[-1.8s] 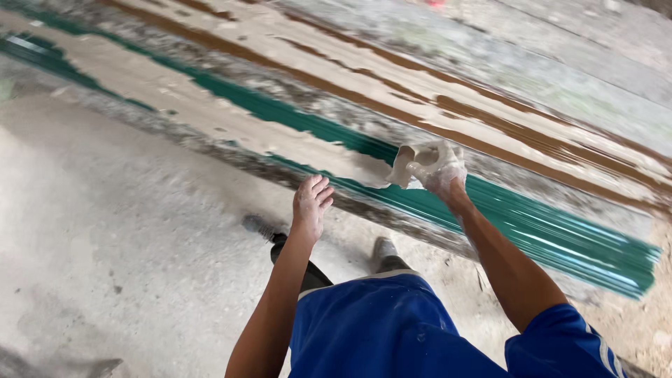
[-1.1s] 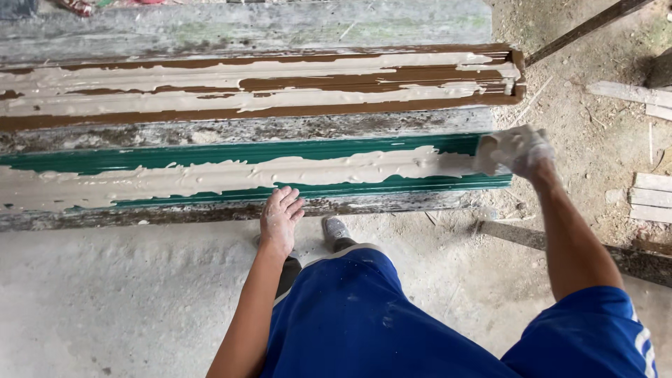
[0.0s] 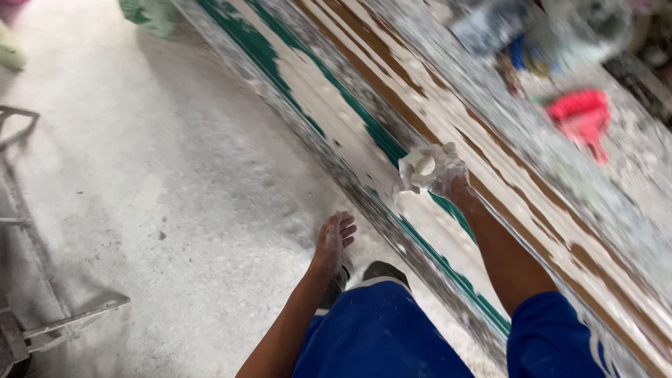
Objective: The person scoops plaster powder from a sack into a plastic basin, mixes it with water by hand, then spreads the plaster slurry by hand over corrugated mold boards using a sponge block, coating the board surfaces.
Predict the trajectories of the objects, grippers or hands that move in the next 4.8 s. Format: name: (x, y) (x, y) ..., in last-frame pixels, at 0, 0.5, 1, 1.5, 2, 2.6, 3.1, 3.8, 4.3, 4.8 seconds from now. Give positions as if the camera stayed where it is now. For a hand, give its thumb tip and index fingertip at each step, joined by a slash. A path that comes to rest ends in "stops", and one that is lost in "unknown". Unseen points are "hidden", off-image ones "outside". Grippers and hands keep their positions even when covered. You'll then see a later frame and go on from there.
plaster-coated square scoop: (422, 169) (290, 34) outside outside (387, 133) outside outside outside outside outside
left hand: (337, 207)/(350, 207) (240, 149)/(258, 150) (170, 77)/(192, 81) (178, 73)/(200, 81) (211, 74)/(231, 88) (202, 36)/(221, 49) (162, 14)/(184, 30) outside outside/(183, 16) (196, 25)/(217, 42)
right hand: (410, 182)/(418, 152) (282, 51)/(294, 28) outside (228, 13)/outside (383, 127)/(400, 127) (260, 21)/(272, 5) outside outside outside outside

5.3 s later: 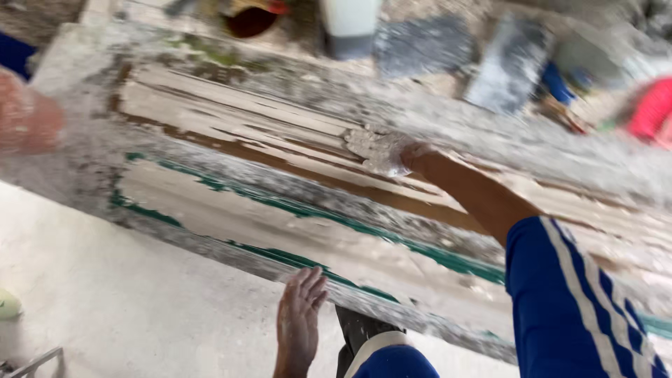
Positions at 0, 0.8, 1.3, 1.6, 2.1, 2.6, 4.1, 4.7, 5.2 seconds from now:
left hand: (289, 282)/(308, 269) outside outside outside outside outside (431, 274)/(428, 267) (624, 319)/(599, 314) outside/(658, 348)
right hand: (359, 162)/(346, 136) outside outside outside outside outside (430, 221)/(446, 194) outside outside

